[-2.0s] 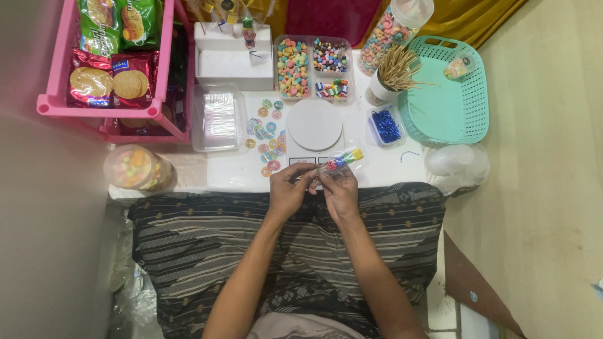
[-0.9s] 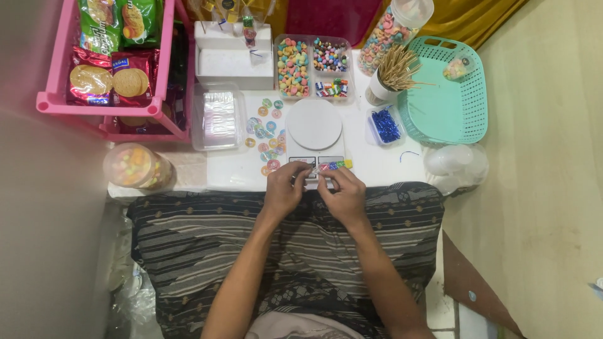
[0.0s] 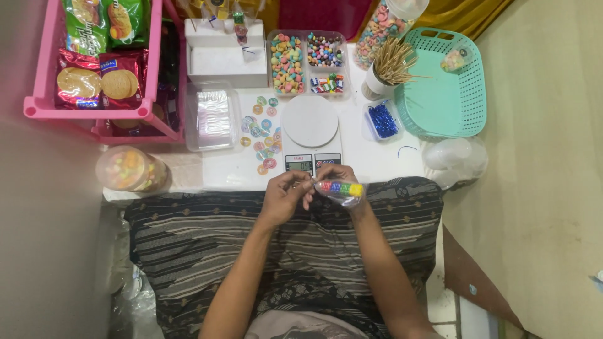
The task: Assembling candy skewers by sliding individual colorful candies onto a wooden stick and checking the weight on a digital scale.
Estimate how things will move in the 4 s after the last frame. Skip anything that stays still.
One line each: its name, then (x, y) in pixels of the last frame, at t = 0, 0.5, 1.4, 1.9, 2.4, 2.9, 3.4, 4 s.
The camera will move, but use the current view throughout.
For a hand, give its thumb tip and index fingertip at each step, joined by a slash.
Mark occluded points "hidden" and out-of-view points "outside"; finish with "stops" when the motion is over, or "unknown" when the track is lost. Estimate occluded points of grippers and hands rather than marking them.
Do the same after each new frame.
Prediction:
wrapped colorful candy skewer: (338, 188) (333, 159) (332, 158) (332, 157) (336, 154) (336, 148) (326, 148) (317, 147)
left hand: (309, 182)/(313, 180) (301, 169)/(303, 166) (303, 169)/(305, 166) (302, 170)/(308, 168) (309, 173)/(317, 169) (313, 176)/(317, 172) (314, 175)/(310, 161) (313, 179)/(312, 167)
right hand: (316, 193)/(312, 182) (311, 175)/(316, 175) (310, 173)/(311, 169) (315, 172)/(310, 173) (319, 171)/(317, 168) (321, 170)/(318, 168) (317, 170)/(316, 171) (310, 178)/(312, 174)

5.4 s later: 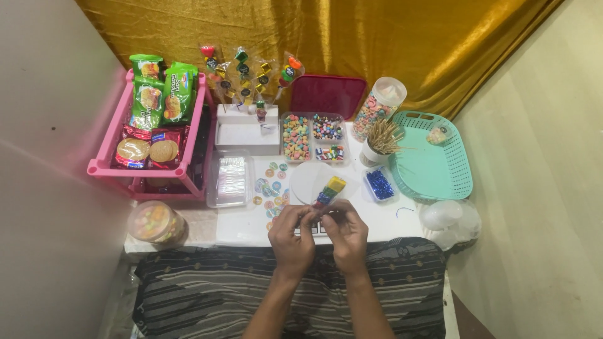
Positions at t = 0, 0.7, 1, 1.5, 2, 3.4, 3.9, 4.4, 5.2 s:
wrapped colorful candy skewer: (328, 193) (313, 206) (306, 219) (286, 213) (294, 188) (298, 188) (299, 188) (289, 198) (297, 189)
round orange sticker: (269, 173) (269, 173) (269, 173) (269, 173) (269, 173) hidden hidden (263, 160) hidden
left hand: (314, 208)/(317, 213) (310, 225)/(307, 214) (305, 240)/(301, 225) (291, 231)/(285, 223) (290, 203)/(288, 196) (288, 207)/(288, 211) (288, 206)/(287, 212) (287, 204)/(289, 198) (289, 202)/(288, 197)
right hand: (325, 216)/(322, 210) (313, 215)/(310, 219) (308, 227)/(308, 222) (328, 234)/(323, 232) (324, 231)/(320, 230) (267, 172)/(261, 171) (269, 171)/(265, 171) (273, 166)/(271, 160) (354, 195)/(354, 193)

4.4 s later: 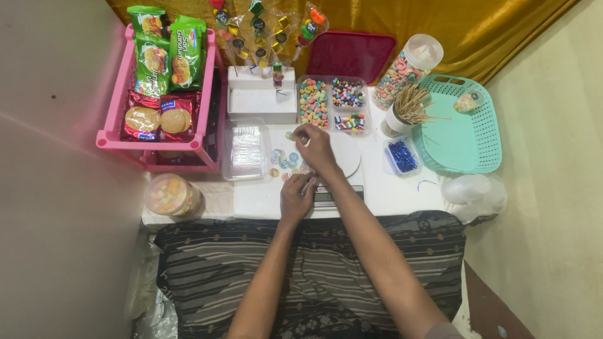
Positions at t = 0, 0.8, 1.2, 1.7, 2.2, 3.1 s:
wrapped colorful candy skewer: (314, 176) (322, 167) (321, 168) (320, 170) (325, 171) (324, 174)
round orange sticker: (293, 137) hidden hidden (330, 209) (334, 170) (328, 169)
right hand: (297, 142)/(294, 135) (382, 174)/(382, 171) (355, 204)/(355, 201) (331, 208)/(331, 208) (335, 170)/(336, 168) (329, 171)/(333, 169)

